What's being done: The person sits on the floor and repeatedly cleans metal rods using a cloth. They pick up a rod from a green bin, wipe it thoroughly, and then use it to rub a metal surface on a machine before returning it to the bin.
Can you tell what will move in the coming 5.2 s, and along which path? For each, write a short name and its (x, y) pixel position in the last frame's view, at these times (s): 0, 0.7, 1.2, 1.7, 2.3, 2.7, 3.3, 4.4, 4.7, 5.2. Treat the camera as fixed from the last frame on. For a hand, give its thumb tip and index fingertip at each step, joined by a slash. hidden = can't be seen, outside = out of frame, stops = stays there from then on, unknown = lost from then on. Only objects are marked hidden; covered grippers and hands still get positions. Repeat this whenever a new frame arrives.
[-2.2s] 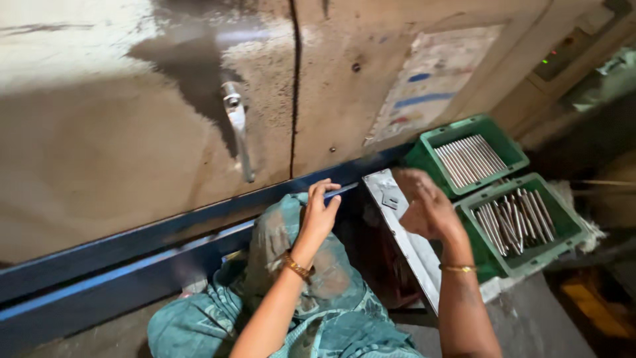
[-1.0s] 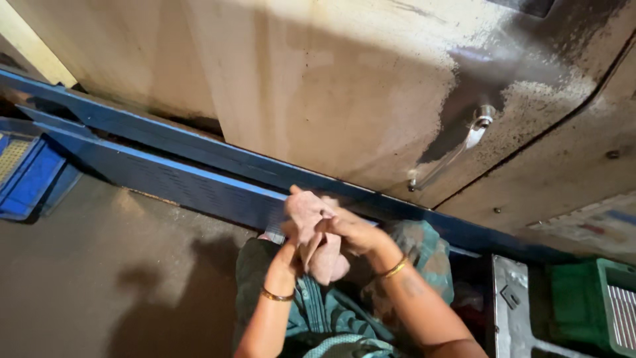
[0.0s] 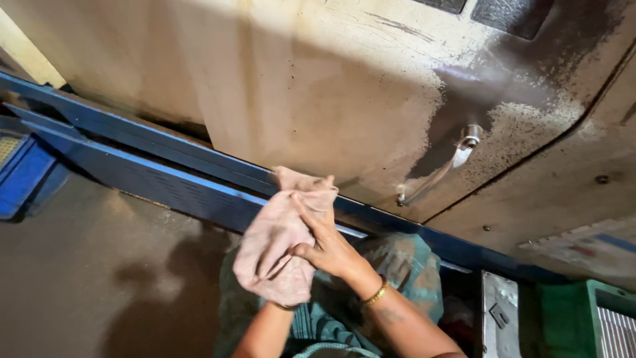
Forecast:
pink cloth rag: (283, 239) (300, 234) (292, 238) (344, 224) (327, 244) (353, 240) (353, 223) (314, 207) (415, 264) (526, 336)
left hand: (286, 226)/(289, 213) (311, 223)/(317, 212) (281, 219)/(298, 197) (328, 216)/(326, 206) (318, 215)/(314, 203) (360, 241)/(356, 206) (357, 250)/(353, 217) (318, 206)/(317, 191) (402, 257)/(405, 218) (505, 346)/(527, 333)
right hand: (294, 249)/(298, 198) (308, 230)/(312, 231) (326, 225)/(333, 189) (323, 224)/(315, 209) (356, 213)/(332, 197) (359, 214)/(354, 200) (371, 212)/(357, 204) (357, 272)/(364, 209) (427, 272)/(428, 214) (544, 317)/(528, 315)

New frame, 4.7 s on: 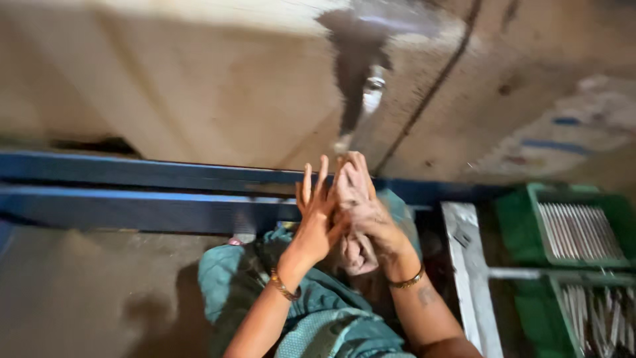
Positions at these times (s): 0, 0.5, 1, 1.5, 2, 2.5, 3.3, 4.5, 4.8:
pink cloth rag: (354, 214) (476, 248) (515, 279) (522, 276) (485, 226) (397, 200) (351, 198) (432, 235) (462, 271)
shiny metal rod: hidden hidden hidden hidden outside (381, 182) (336, 183) (534, 246) (534, 247)
left hand: (347, 211)/(340, 174) (453, 262)/(469, 245) (531, 282)/(537, 257) (512, 244)/(529, 246) (438, 192)/(480, 198) (373, 186)/(392, 175) (312, 194)/(317, 181) (432, 233)/(432, 227) (447, 251)/(462, 256)
right hand: (363, 218)/(358, 164) (485, 228)/(473, 230) (542, 286)/(563, 260) (604, 332)/(606, 336) outside/(625, 322) (398, 221)/(397, 204) (359, 224)/(354, 224) (533, 244)/(513, 216) (463, 267)/(464, 243)

